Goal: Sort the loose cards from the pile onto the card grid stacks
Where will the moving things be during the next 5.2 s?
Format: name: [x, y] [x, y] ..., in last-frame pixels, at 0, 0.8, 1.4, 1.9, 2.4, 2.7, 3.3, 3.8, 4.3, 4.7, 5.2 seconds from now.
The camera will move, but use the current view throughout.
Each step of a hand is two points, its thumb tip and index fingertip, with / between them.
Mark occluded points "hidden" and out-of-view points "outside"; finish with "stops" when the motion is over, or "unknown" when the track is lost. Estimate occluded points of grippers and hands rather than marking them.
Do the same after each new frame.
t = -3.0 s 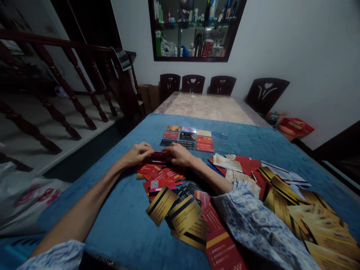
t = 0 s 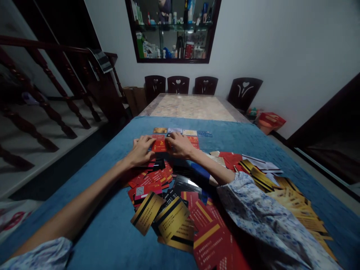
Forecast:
red card with gold print: [160, 146] [187, 137] [191, 137] stops
left hand: [153, 152]/[157, 142] [180, 141]/[182, 136] [184, 140]/[185, 138] [183, 141]/[185, 139] [183, 141]/[185, 140] [183, 140]/[185, 140] [184, 141]/[185, 141] [184, 141]/[186, 140] [184, 141]/[186, 140] [184, 141]/[186, 140] [171, 139]/[173, 141]
right hand: [168, 149]/[166, 143] [193, 141]/[191, 139] [198, 141]/[196, 140] stops

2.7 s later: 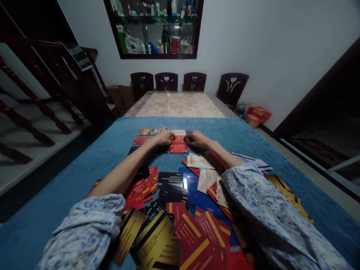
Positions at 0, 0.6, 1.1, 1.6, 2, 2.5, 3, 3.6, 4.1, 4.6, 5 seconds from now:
red card with white text: hidden hidden hidden hidden hidden hidden [132, 167] [129, 169] [128, 171] [126, 169] [128, 161]
left hand: [171, 142]/[173, 141] [172, 143]/[174, 142] [172, 143]/[174, 142] [172, 143]/[174, 141] [172, 143]/[175, 142] [157, 142]/[160, 144] [128, 160]/[131, 162] [119, 175]/[126, 169] [119, 178]/[126, 169] [114, 171]/[122, 169] [116, 165]/[125, 160]
right hand: [186, 142]/[183, 142] [186, 142]/[183, 141] [186, 142]/[183, 141] [186, 141]/[183, 141] [185, 141]/[182, 141] [185, 140]/[182, 140] [167, 142]/[163, 144] [137, 172]/[136, 166] [135, 178]/[135, 170] [133, 169]/[133, 171] [138, 164]/[134, 164]

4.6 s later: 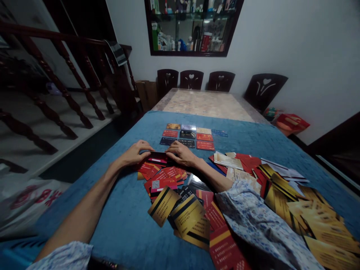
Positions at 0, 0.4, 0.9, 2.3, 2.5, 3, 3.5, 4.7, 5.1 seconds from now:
red card with white text: [158, 154] [159, 147] [160, 148] [161, 148] [162, 147] [165, 137] [168, 132] stops
left hand: [150, 153]/[155, 153] [150, 149]/[156, 147] [151, 149]/[157, 141] [154, 152]/[157, 140] [155, 151]/[159, 140] [157, 141]/[162, 134] [162, 136]/[165, 133] [164, 136]/[165, 135] [159, 135]/[162, 133]
right hand: [165, 155]/[164, 157] [168, 151]/[164, 151] [170, 150]/[162, 145] [168, 153]/[166, 142] [168, 152]/[167, 141] [171, 143]/[172, 136] [175, 137]/[174, 133] stops

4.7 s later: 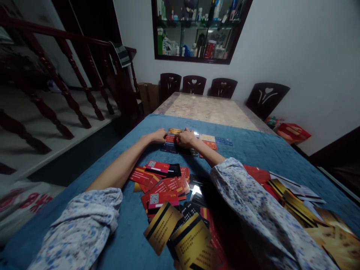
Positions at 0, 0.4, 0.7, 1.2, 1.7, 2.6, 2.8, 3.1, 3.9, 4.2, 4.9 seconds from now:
red card with gold print: [158, 167] [158, 167] [158, 167] [158, 167] [157, 167] [157, 167] [156, 167] [156, 163] [159, 157] stops
left hand: [164, 142]/[166, 141] [160, 140]/[163, 138] [152, 144]/[157, 141] [147, 158]/[151, 155] [149, 171]/[153, 167] [149, 170]/[153, 167] [148, 170]/[151, 167] [147, 163]/[151, 164] [149, 158]/[154, 152] [148, 157]/[154, 152] [150, 159]/[156, 148]
right hand: [177, 142]/[176, 140] [177, 141]/[176, 139] [177, 143]/[174, 140] [167, 160]/[164, 153] [161, 179]/[164, 169] [162, 176]/[164, 170] [162, 175]/[164, 168] [163, 165]/[165, 167] [168, 157]/[164, 152] [169, 157]/[164, 153] [170, 158]/[164, 148]

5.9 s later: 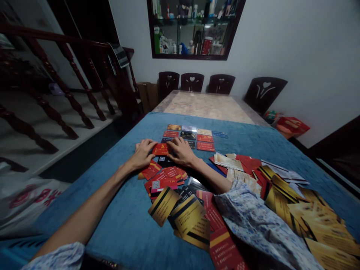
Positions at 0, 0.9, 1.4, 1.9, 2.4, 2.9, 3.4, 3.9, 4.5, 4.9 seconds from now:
red card with gold print: [161, 149] [166, 149] [181, 146] [198, 138] [205, 135] [207, 136] [207, 136] [207, 136] [205, 138] [205, 138]
left hand: [154, 154]/[159, 144] [158, 153]/[164, 146] [173, 150]/[177, 144] [192, 143]/[192, 139] [196, 139]/[197, 137] [196, 139]/[198, 139] [197, 139]/[198, 139] [197, 139]/[201, 138] [185, 134]/[188, 137] [174, 141]/[176, 145]
right hand: [167, 155]/[167, 144] [172, 154]/[171, 145] [186, 151]/[187, 146] [203, 145]/[202, 140] [210, 140]/[209, 135] [209, 141]/[210, 138] [212, 141]/[209, 139] [212, 141]/[209, 140] [215, 138]/[211, 138] [207, 136]/[203, 137]

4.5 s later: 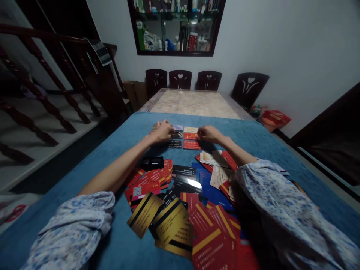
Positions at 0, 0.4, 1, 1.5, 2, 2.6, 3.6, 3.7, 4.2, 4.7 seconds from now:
black card: [153, 163] [153, 163] [153, 163] [152, 164] [152, 163] [152, 161] [151, 152] stops
left hand: [171, 135]/[174, 137] [158, 143]/[162, 146] [140, 159]/[148, 160] [142, 164]/[150, 165] [145, 167]/[151, 162] [144, 165]/[149, 163] [141, 157]/[146, 149] [141, 157]/[146, 149] [142, 157]/[147, 148] [144, 160]/[147, 146]
right hand: [201, 136]/[198, 136] [193, 135]/[189, 137] [169, 150]/[166, 152] [157, 164]/[154, 163] [158, 169]/[154, 160] [158, 164]/[157, 162] [162, 154]/[156, 147] [162, 154]/[156, 146] [162, 156]/[154, 146] [157, 158]/[155, 145]

